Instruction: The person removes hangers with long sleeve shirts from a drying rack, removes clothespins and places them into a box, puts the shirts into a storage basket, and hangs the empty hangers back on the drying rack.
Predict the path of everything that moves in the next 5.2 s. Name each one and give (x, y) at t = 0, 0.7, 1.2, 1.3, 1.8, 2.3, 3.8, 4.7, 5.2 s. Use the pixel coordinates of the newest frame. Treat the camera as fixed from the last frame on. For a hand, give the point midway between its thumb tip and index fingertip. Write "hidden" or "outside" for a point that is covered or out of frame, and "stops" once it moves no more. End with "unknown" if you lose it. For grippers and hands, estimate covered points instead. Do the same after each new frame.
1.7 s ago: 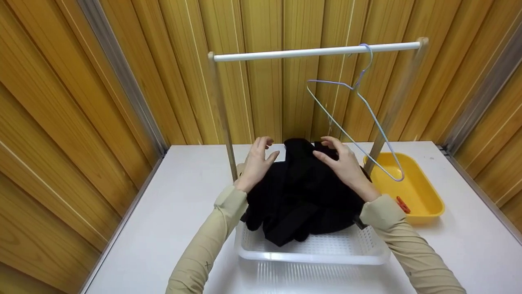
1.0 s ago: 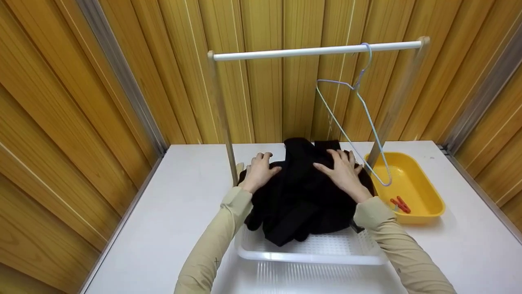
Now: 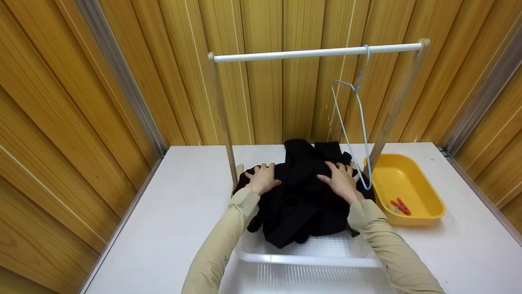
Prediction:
black long sleeve shirt: (303, 194) (303, 193) (303, 194) (302, 194) (302, 193) (296, 194) (293, 211) stops
left hand: (282, 177) (276, 175) (276, 174) (276, 174) (275, 167) (275, 159) (285, 202) (286, 178) (286, 179)
right hand: (327, 171) (326, 171) (330, 172) (332, 170) (332, 162) (328, 158) (312, 203) (308, 177) (298, 176)

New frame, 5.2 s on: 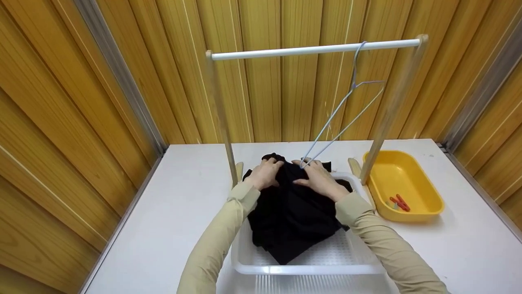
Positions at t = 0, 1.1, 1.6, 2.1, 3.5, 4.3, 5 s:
black long sleeve shirt: (294, 207) (295, 205) (295, 203) (295, 202) (302, 201) (302, 208) (301, 211)
left hand: (285, 176) (285, 176) (283, 172) (285, 168) (286, 171) (292, 205) (295, 202)
right hand: (297, 173) (302, 175) (306, 179) (312, 166) (321, 169) (317, 196) (319, 202)

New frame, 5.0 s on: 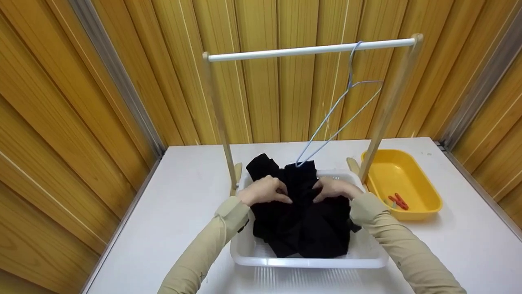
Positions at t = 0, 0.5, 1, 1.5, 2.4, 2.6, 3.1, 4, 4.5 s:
black long sleeve shirt: (300, 211) (300, 212) (299, 212) (300, 213) (299, 213) (300, 211) (301, 210) (304, 219) (304, 222)
left hand: (293, 202) (283, 176) (279, 176) (279, 182) (276, 173) (275, 172) (272, 178) (283, 195) (285, 205)
right hand: (318, 202) (313, 173) (305, 169) (303, 173) (306, 172) (306, 170) (310, 174) (306, 187) (309, 201)

